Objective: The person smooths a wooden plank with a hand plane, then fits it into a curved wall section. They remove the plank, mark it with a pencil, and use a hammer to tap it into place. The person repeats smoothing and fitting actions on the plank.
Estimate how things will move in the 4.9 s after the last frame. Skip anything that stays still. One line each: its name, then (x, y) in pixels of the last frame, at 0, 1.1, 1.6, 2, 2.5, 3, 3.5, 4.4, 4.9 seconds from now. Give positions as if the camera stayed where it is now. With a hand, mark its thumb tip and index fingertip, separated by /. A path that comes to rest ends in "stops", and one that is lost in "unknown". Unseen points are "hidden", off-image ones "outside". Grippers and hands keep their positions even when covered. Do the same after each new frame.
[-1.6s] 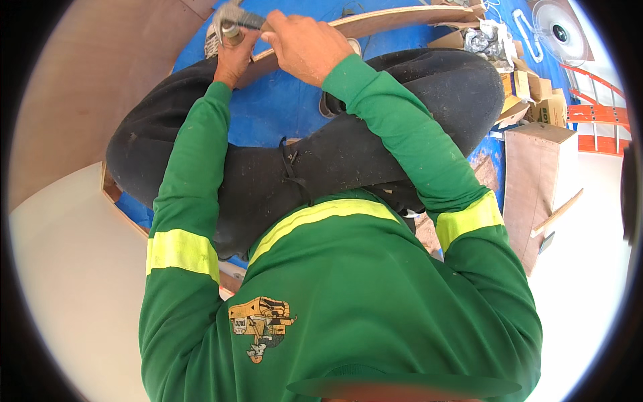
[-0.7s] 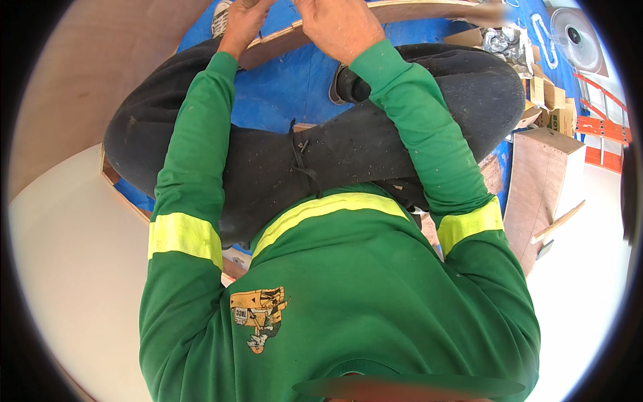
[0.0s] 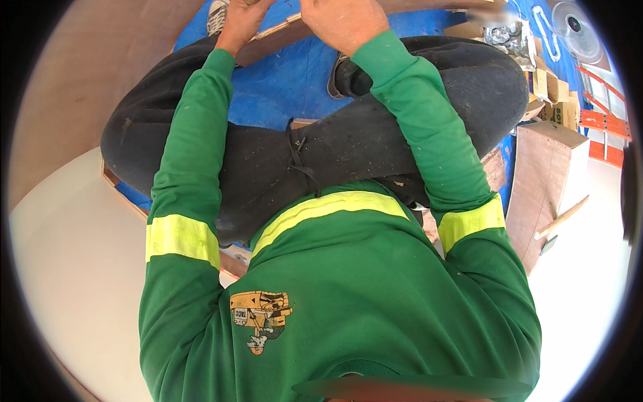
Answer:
notched plywood plank: (392, 5) (376, 5) (378, 4) (385, 5) (386, 8) (374, 7) (377, 8) (369, 9) (360, 8)
claw hammer with wooden handle: hidden outside (274, 1) outside outside outside outside outside (385, 24)
wood-handled chisel: (249, 2) (239, 2) (238, 8) outside (250, 1) (242, 9) outside (239, 5) (327, 9)
left hand: outside/(262, 8) outside/(256, 9) (259, 2)/(259, 12) outside/(268, 2) outside/(263, 10) (264, 8)/(264, 13) outside/(262, 8) (260, 2)/(259, 11) (358, 13)/(333, 10)
right hand: outside outside (267, 10)/(281, 6) outside outside (276, 12)/(288, 5) outside (274, 7)/(289, 3) outside

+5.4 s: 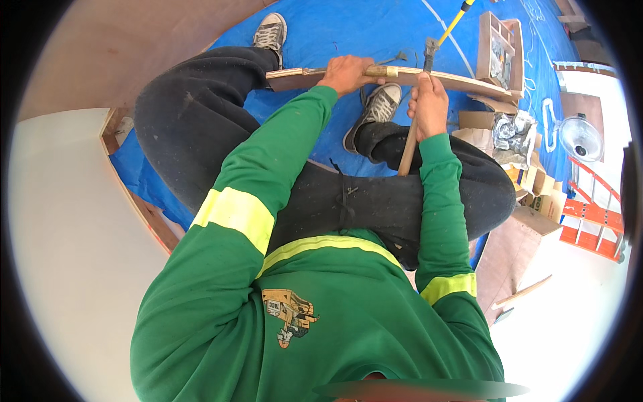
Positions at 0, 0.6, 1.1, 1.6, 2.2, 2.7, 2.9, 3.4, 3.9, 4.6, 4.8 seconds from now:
claw hammer with wooden handle: (420, 100) (404, 106) (416, 106) (406, 107) (419, 104) (423, 105) (425, 104) (427, 107) (413, 108) (542, 178) (557, 242)
wood-handled chisel: (362, 70) (358, 66) (362, 68) (356, 67) (364, 75) (361, 73) (360, 74) (360, 73) (357, 66) (295, 58) (289, 68)
left hand: (386, 83)/(367, 73) (383, 77)/(364, 71) (385, 80)/(368, 74) (380, 78)/(365, 73) (383, 84)/(378, 76) (383, 83)/(372, 74) (384, 85)/(374, 75) (382, 81)/(372, 73) (379, 74)/(366, 67) (308, 75)/(305, 60) (295, 77)/(298, 68)
right hand: (422, 74)/(414, 77) (400, 82)/(395, 88) (416, 81)/(408, 84) (401, 87)/(395, 92) (418, 79)/(411, 83) (421, 79)/(416, 84) (425, 78)/(420, 83) (428, 81)/(422, 86) (408, 86)/(403, 92) (586, 167)/(578, 140) (590, 238)/(589, 222)

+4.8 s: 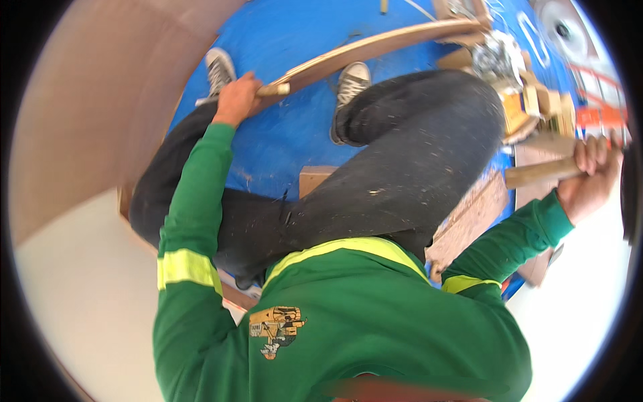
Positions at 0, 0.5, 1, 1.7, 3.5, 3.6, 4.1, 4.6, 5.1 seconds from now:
notched plywood plank: (362, 50) (405, 38) (404, 142) (404, 142) (384, 43) (386, 40) (395, 32) hidden hidden
claw hammer with wooden handle: (578, 166) (429, 212) (431, 215) (435, 217) hidden hidden hidden hidden (428, 232)
wood-handled chisel: (249, 93) (255, 74) (498, 65) hidden (526, 131) (527, 127) (527, 122) (527, 119) (512, 227)
left hand: (258, 98)/(257, 89) (266, 75)/(260, 74) (496, 95)/(502, 76) (309, 51)/(298, 34) (314, 66)/(305, 44) (321, 63)/(312, 39) (358, 46)/(345, 40) outside unknown
right hand: (613, 148)/(605, 128) (426, 199)/(429, 202) (443, 196)/(441, 198) (441, 202)/(438, 208) (532, 143)/(508, 115) (532, 142)/(507, 114) (531, 139)/(499, 106) (528, 135)/(505, 106) (507, 228)/(502, 217)

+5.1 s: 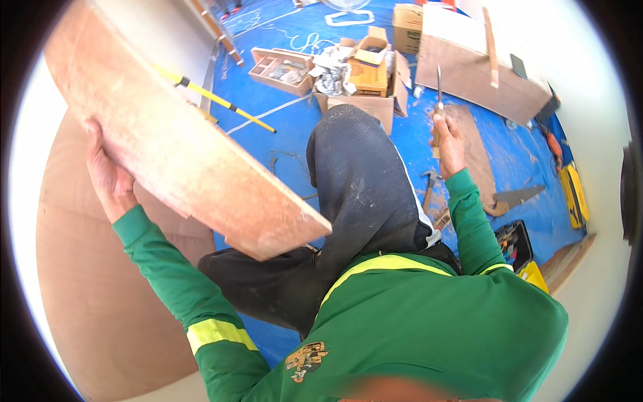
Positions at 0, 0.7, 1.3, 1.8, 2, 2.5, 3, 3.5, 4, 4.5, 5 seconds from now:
notched plywood plank: (171, 141) (318, 158) (328, 180) (328, 182) (327, 185) (327, 167) (341, 168) (328, 166) (338, 165) (328, 164) (307, 163)
wood-handled chisel: (440, 113) (464, 193) (466, 208) (463, 213) (462, 213) (468, 192) stops
left hand: (92, 120)/(112, 107) (268, 118)/(275, 118) (290, 136)/(296, 138) (299, 154)/(308, 158) (304, 165)/(314, 170) (315, 167)/(322, 170) (337, 189)/(326, 172) (322, 191)/(317, 181) (320, 175)/(336, 184) (318, 175)/(331, 184) (315, 194)/(328, 192)
right hand: (436, 118)/(431, 120) (459, 192)/(459, 198) (461, 208)/(465, 210) (458, 219)/(464, 220) (457, 220)/(461, 221) (466, 195)/(471, 196) (528, 256)/(534, 261) (512, 303)/(517, 308) (508, 303)/(512, 307) (481, 253)/(483, 252) (428, 226)/(438, 227)

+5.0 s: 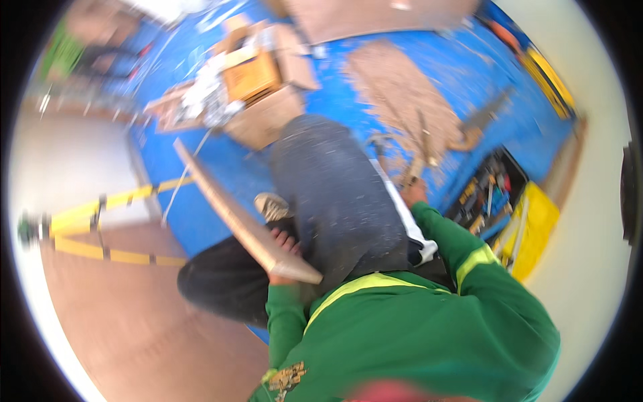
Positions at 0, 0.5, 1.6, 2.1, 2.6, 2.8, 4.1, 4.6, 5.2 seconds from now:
notched plywood plank: (236, 219) (230, 186) (225, 164) (241, 162) (240, 166) (227, 169) (245, 169) stops
wooden hand plane: (412, 176) (434, 87) (247, 192) (259, 175) (258, 170) (253, 200) (273, 212) (226, 183) (200, 165)
left hand: (263, 239)/(273, 232) (241, 198)/(260, 190) (250, 185)/(263, 167) (259, 184)/(279, 173) (261, 185)/(276, 171) (259, 187)/(269, 169) (265, 186)/(274, 172) stops
right hand: (400, 190)/(413, 183) (433, 117)/(437, 88) (252, 207)/(245, 185) (262, 196)/(264, 173) (258, 191)/(260, 169) (261, 211)/(256, 188) (277, 226)/(270, 207) (225, 197)/(226, 181) (199, 175)/(205, 161)

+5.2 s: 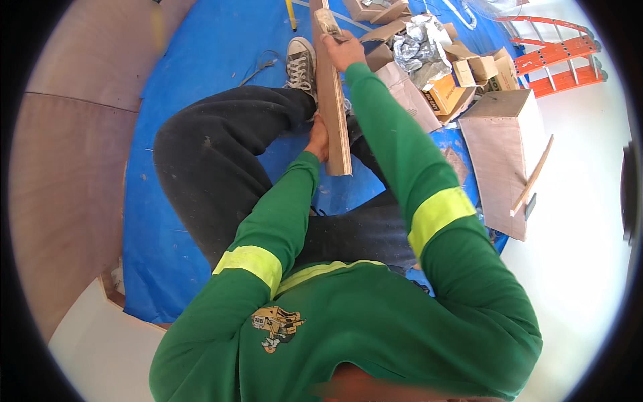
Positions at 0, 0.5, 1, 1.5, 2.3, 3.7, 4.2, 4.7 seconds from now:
notched plywood plank: (329, 80) (331, 81) (328, 82) (345, 65) (333, 66) (337, 83) (332, 82) (336, 78)
wooden hand plane: (330, 28) (350, 94) (330, 16) (387, 116) (355, 90) (371, 162) (338, 11) (375, 163)
left hand: (317, 110)/(338, 115) (315, 115)/(335, 118) (317, 111)/(337, 120) (327, 109)/(332, 121) (329, 104)/(350, 109) (323, 110)/(347, 115) (319, 108)/(342, 116) (325, 107)/(342, 114)
right hand: (324, 35)/(337, 35) (345, 108)/(350, 99) (321, 20)/(334, 18) (392, 120)/(384, 114) (353, 103)/(354, 98) (362, 187)/(370, 167) (323, 8)/(331, 9) (368, 178)/(374, 161)

